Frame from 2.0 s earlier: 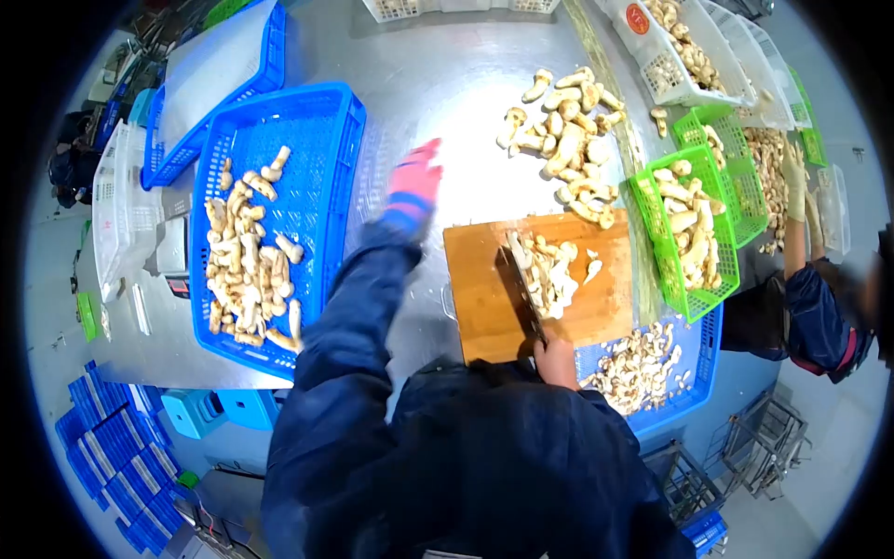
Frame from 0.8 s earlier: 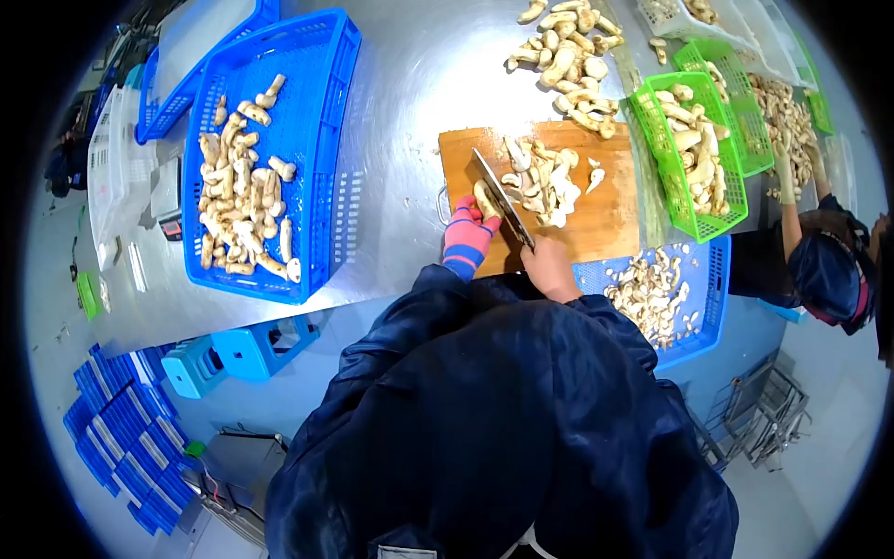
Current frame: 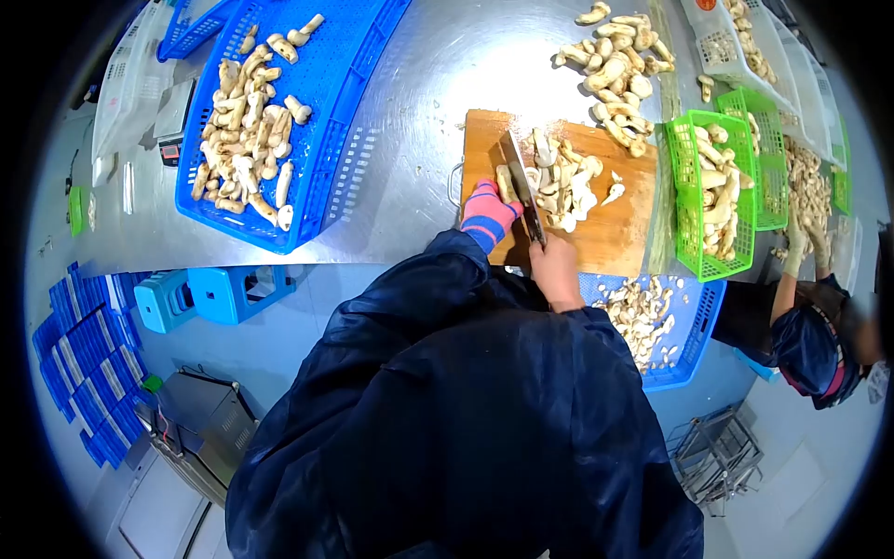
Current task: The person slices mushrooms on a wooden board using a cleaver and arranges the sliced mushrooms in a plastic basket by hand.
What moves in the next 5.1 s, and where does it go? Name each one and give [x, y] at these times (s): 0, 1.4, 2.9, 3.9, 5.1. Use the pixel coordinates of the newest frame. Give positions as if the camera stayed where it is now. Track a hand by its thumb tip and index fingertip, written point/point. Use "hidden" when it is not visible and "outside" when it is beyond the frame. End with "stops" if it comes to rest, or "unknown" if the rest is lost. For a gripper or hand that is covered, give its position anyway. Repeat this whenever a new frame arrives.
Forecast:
steel cleaver: [521, 182] [644, 204] [519, 197] [534, 183] [634, 218]
pale mushroom: [626, 138] [640, 144] [496, 195] [506, 184] hidden
left hand: [518, 205]/[495, 191] [638, 157]/[650, 130] [505, 216]/[489, 177] [518, 207]/[504, 189] [617, 124]/[617, 100]
right hand: [537, 241]/[539, 245] [602, 275]/[601, 275] [535, 251]/[539, 259] [542, 238]/[544, 242] [622, 262]/[621, 259]

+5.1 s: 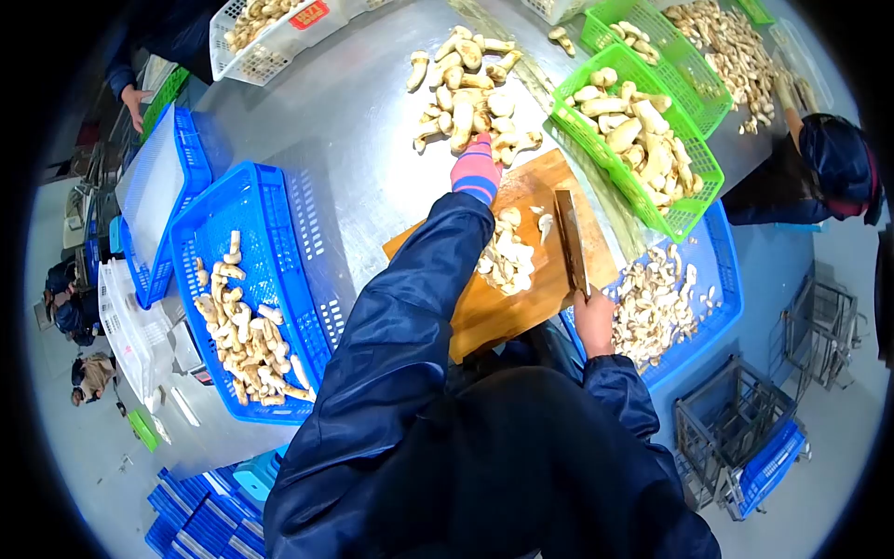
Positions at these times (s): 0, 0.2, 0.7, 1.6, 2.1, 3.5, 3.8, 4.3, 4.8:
steel cleaver: [570, 240] [571, 240] [480, 279] [466, 292] [458, 296] [475, 278] [480, 281] [469, 274] [478, 289]
curved pale mushroom: [499, 148] [477, 159] [443, 297] [450, 285] [461, 286] [463, 287] [387, 298] [251, 262] [251, 262]
left hand: [502, 163]/[487, 140] [488, 175]/[481, 164] [446, 328]/[436, 314] [453, 319]/[439, 309] [459, 302]/[449, 301] [453, 299]/[448, 299] [377, 316]/[361, 313] [326, 213]/[314, 198] [405, 159]/[401, 152]
right hand: [581, 291]/[582, 285] [582, 292]/[584, 286] [522, 317]/[532, 318] [504, 328]/[511, 327] [500, 328]/[506, 327] [516, 317]/[521, 313] [517, 319]/[521, 310] [515, 327]/[519, 320] [512, 330]/[515, 318]

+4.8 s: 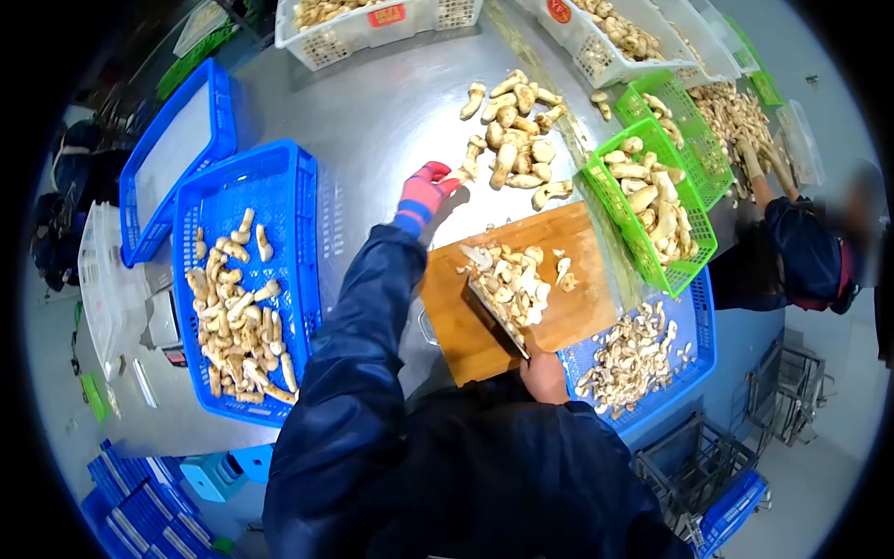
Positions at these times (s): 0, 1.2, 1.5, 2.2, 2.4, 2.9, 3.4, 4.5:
steel cleaver: [497, 316] [487, 322] [485, 335] [536, 289] [574, 286] [528, 317] [512, 312] [483, 303]
short brownish mushroom: [462, 172] [459, 315] [459, 316] [448, 290] hidden hidden hidden hidden
long thick mushroom: [503, 164] [503, 164] [503, 164] [503, 164] [503, 164] [472, 187] [446, 319] [471, 315]
left hand: [456, 180]/[451, 173] [478, 325]/[455, 314] [478, 323]/[453, 315] [455, 291]/[452, 273] [471, 210]/[468, 211] [480, 192]/[489, 185] [434, 341]/[427, 319] [477, 321]/[464, 319]
right hand: [524, 358]/[528, 348] [518, 367]/[521, 364] [519, 379]/[522, 375] [544, 345]/[544, 349] [572, 343]/[569, 357] [556, 371]/[559, 370] [538, 354]/[542, 356] [523, 339]/[525, 338]

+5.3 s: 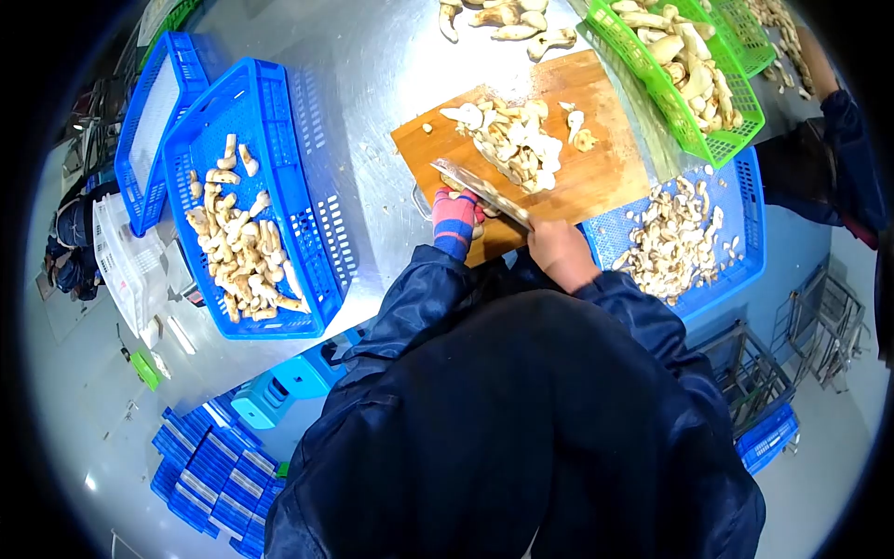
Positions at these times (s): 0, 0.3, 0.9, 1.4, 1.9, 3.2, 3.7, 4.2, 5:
steel cleaver: [482, 191] [501, 212] [502, 149] [501, 175] [479, 157] [505, 185] [494, 168] [479, 167] [475, 172]
long thick mushroom: [469, 193] [468, 194] [466, 201] [459, 182] [446, 192] hidden hidden hidden hidden
large curved mushroom: hidden hidden hidden hidden hidden outside [375, 45] [445, 188] [443, 190]
left hand: [469, 189]/[460, 187] [471, 200]/[463, 187] [461, 202]/[447, 201] [462, 198]/[445, 179] [438, 198]/[439, 186] outside [336, 50]/[346, 45] [444, 202]/[428, 197] [470, 216]/[447, 207]
right hand: [537, 231]/[537, 231] [561, 262]/[559, 254] [537, 203]/[541, 205] [542, 224]/[552, 223] [519, 196]/[535, 192] [530, 216]/[532, 205] [535, 211]/[537, 209] [535, 214]/[543, 210] [517, 220]/[532, 217]

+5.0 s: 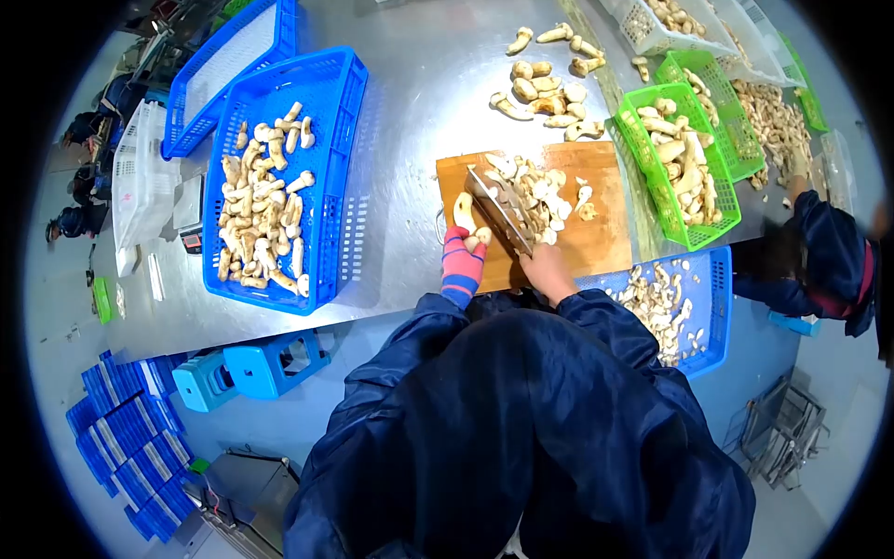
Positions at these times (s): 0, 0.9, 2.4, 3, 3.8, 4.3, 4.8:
steel cleaver: [499, 210] [510, 243] [510, 247] [506, 204] [516, 214] [505, 231] [492, 218]
slender curved mushroom: [510, 108] [510, 108] [510, 108] [510, 108] [512, 117] [466, 221] [480, 225]
left hand: [481, 247]/[466, 233] [495, 232]/[472, 219] [479, 233]/[471, 223] [461, 229]/[464, 218] [495, 118]/[504, 107] [454, 228]/[460, 213] [480, 236]/[477, 230]
right hand: [522, 256]/[534, 259] [550, 295]/[554, 295] [550, 299]/[550, 296] [527, 248]/[531, 254] [534, 254]/[532, 256] [538, 272]/[542, 280] [517, 260]/[524, 265]

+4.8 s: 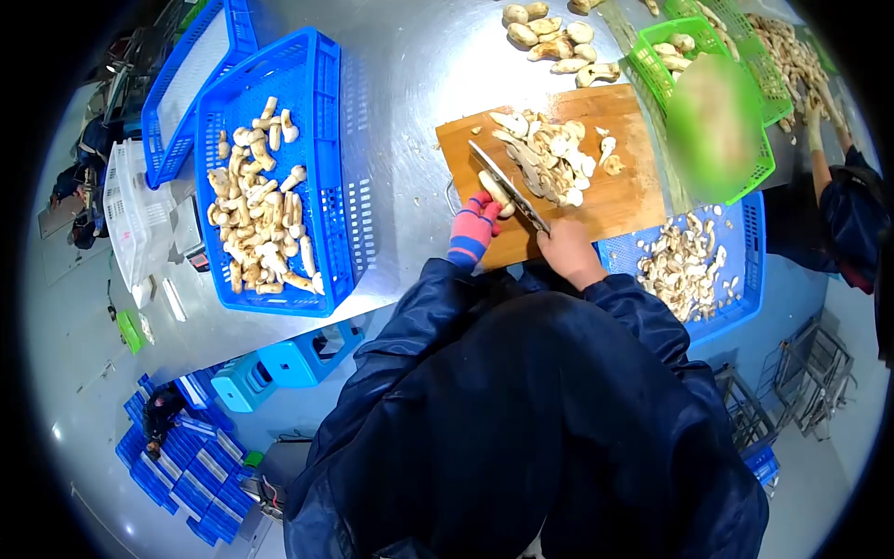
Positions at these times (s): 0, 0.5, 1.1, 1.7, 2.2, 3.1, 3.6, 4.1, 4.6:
steel cleaver: [508, 186] [499, 192] [497, 193] [517, 162] [607, 168] [511, 183] [515, 208] [520, 204] [521, 164]
brown-stained mushroom: [550, 49] [550, 49] [550, 49] [550, 49] [564, 38] [482, 192] stops
left hand: [498, 205]/[493, 198] [488, 195]/[477, 197] [486, 192]/[478, 193] [486, 189]/[461, 183] [566, 51]/[565, 40] [494, 208]/[478, 206] [512, 202]/[493, 205] [512, 199]/[488, 201] [507, 207]/[480, 200]
right hand: [542, 231]/[550, 234] [538, 239]/[544, 241] [544, 242]/[548, 240] [547, 211]/[553, 219] [607, 231]/[604, 244] [545, 231]/[549, 234] [562, 253]/[568, 253] [561, 247]/[569, 248] [550, 218]/[558, 228]

